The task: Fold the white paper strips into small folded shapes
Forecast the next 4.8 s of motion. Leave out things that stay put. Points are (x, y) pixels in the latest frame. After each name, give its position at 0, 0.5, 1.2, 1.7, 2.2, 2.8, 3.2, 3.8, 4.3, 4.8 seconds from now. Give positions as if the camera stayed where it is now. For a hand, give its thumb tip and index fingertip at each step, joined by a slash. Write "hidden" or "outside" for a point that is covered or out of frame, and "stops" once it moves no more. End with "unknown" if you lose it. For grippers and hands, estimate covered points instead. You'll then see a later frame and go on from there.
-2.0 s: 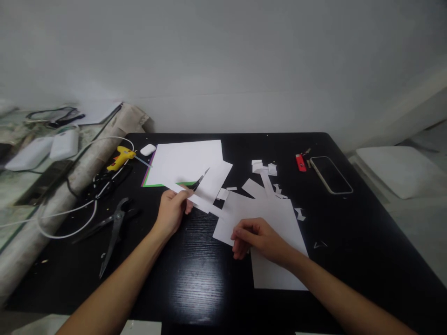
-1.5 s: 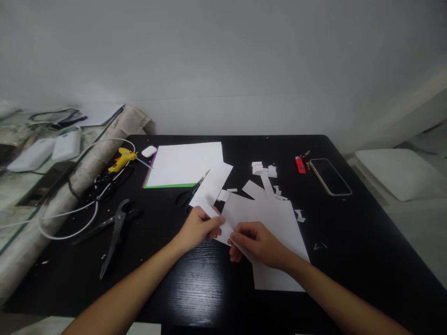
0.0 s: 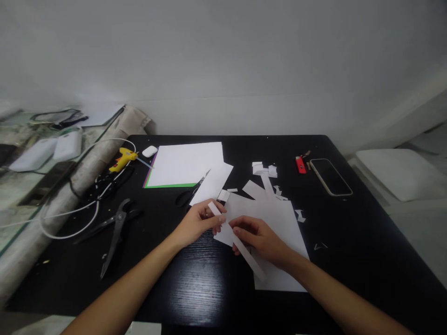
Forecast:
white paper strip: (237, 241) (236, 245) (223, 225) (218, 209) (234, 222) (236, 218) (232, 214) (226, 217) (217, 213) (222, 213)
left hand: (226, 216)/(224, 213) (226, 216)/(228, 208) (222, 210)/(220, 218) (215, 210)/(220, 210) (228, 233)/(235, 234) (229, 222)/(218, 236) (227, 219)/(221, 218) (226, 218)/(226, 215) (225, 213)/(221, 199) (232, 221)/(228, 235)
right hand: (232, 228)/(228, 228) (231, 245)/(233, 237) (231, 246)/(231, 234) (241, 222)/(241, 220) (245, 216)/(242, 214) (254, 206)/(246, 211) (246, 213)/(248, 209) (240, 218)/(241, 218) (232, 229)/(235, 230) (234, 231)/(236, 223)

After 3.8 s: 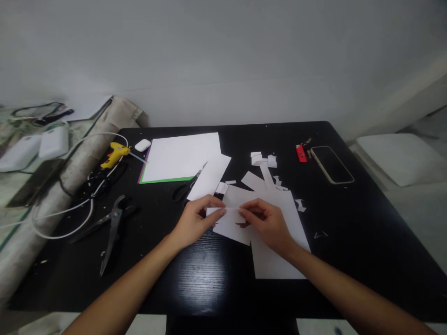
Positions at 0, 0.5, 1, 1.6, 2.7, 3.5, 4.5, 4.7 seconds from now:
white paper strip: (225, 210) (215, 206) (220, 206) (221, 206) (220, 207) stops
left hand: (225, 211)/(225, 208) (224, 206)/(219, 192) (231, 214)/(227, 228) (233, 217)/(230, 227) (235, 222)/(233, 228) (234, 223)/(232, 228) stops
right hand: (239, 210)/(241, 210) (231, 222)/(235, 223) (233, 224)/(235, 215) (235, 223)/(235, 217) (237, 226)/(234, 222) stops

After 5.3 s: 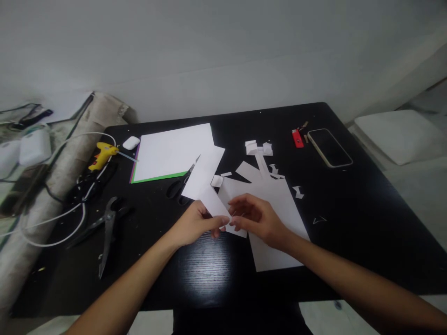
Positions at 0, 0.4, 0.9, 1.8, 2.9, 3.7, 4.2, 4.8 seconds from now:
white paper strip: (216, 206) (230, 208) (229, 213) (227, 220) (232, 231) (231, 229) (231, 230) (236, 234)
left hand: (229, 221)/(225, 227) (229, 226)/(230, 229) (219, 224)/(213, 228) (217, 215)/(209, 220) (226, 217)/(226, 211) (225, 214)/(230, 208) (226, 213)/(228, 207) (224, 218)/(228, 208)
right hand: (230, 223)/(230, 207) (232, 220)/(231, 205) (238, 203)/(239, 199) (232, 218)/(235, 213) (230, 216)/(232, 212) (231, 213)/(233, 212) (231, 213)/(232, 211) (232, 209)/(234, 211)

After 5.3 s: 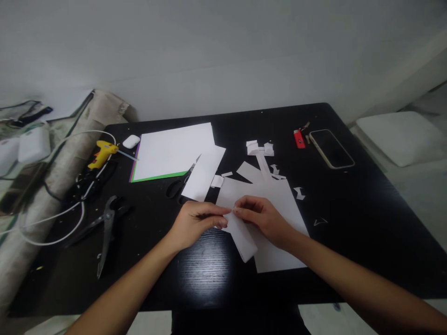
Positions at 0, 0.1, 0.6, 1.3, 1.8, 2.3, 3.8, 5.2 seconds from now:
white paper strip: (242, 236) (242, 236) (243, 235) (241, 233) (241, 235) (228, 221) (224, 208) (224, 209)
left hand: (226, 220)/(229, 212) (226, 221)/(230, 212) (227, 221)/(230, 212) (228, 220)/(233, 210) (227, 214)/(230, 210) (218, 203)/(217, 208) (217, 205)/(217, 206) (215, 210)/(219, 207)
right hand: (233, 211)/(236, 213) (233, 211)/(237, 214) (233, 210)/(236, 214) (233, 210)/(236, 213) (231, 212)/(234, 214) (228, 216)/(232, 217) (234, 208)/(237, 205) (235, 210)/(236, 201)

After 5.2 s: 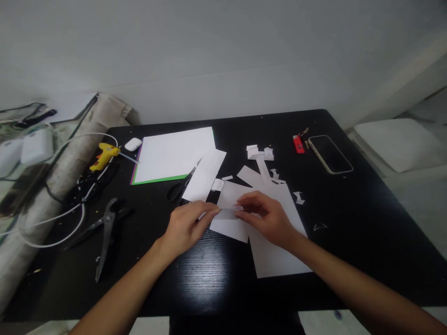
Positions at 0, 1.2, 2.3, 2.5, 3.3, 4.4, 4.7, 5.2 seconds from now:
white paper strip: (225, 213) (223, 211) (223, 211) (223, 211) (232, 222) (229, 210) (229, 203) (230, 203)
left hand: (215, 213)/(220, 210) (213, 207)/(214, 207) (215, 206)/(216, 208) (214, 205)/(215, 206) (226, 218)/(222, 224) (213, 198)/(217, 203) (218, 207)/(218, 203) (218, 206)/(218, 201)
right hand: (236, 214)/(236, 205) (238, 208)/(241, 205) (236, 206)/(237, 208) (236, 205)/(238, 208) (240, 199)/(240, 205) (240, 205)/(239, 202) (239, 205)/(240, 200) (241, 201)/(240, 195)

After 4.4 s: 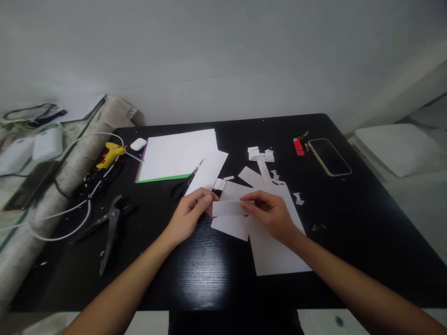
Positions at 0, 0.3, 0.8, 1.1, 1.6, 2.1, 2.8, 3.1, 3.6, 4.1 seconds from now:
white paper strip: (230, 208) (230, 202) (231, 202) (230, 202) (229, 200) (228, 199) (228, 201) (245, 193) (234, 223) (229, 222)
left hand: (215, 197)/(219, 202) (220, 205)/(220, 202) (219, 205)/(219, 200) (218, 204)/(218, 199) (214, 196)/(213, 196) (222, 209)/(222, 194) (221, 209)/(224, 194) (225, 212)/(226, 196) (230, 215)/(226, 209) (230, 212)/(229, 210)
right hand: (241, 204)/(240, 202) (240, 203)/(240, 199) (242, 201)/(241, 195) (245, 195)/(245, 196) (239, 208)/(241, 187) (241, 207)/(240, 193) (237, 208)/(239, 193) (247, 193)/(243, 194) (238, 203)/(236, 215) (231, 216)/(234, 212)

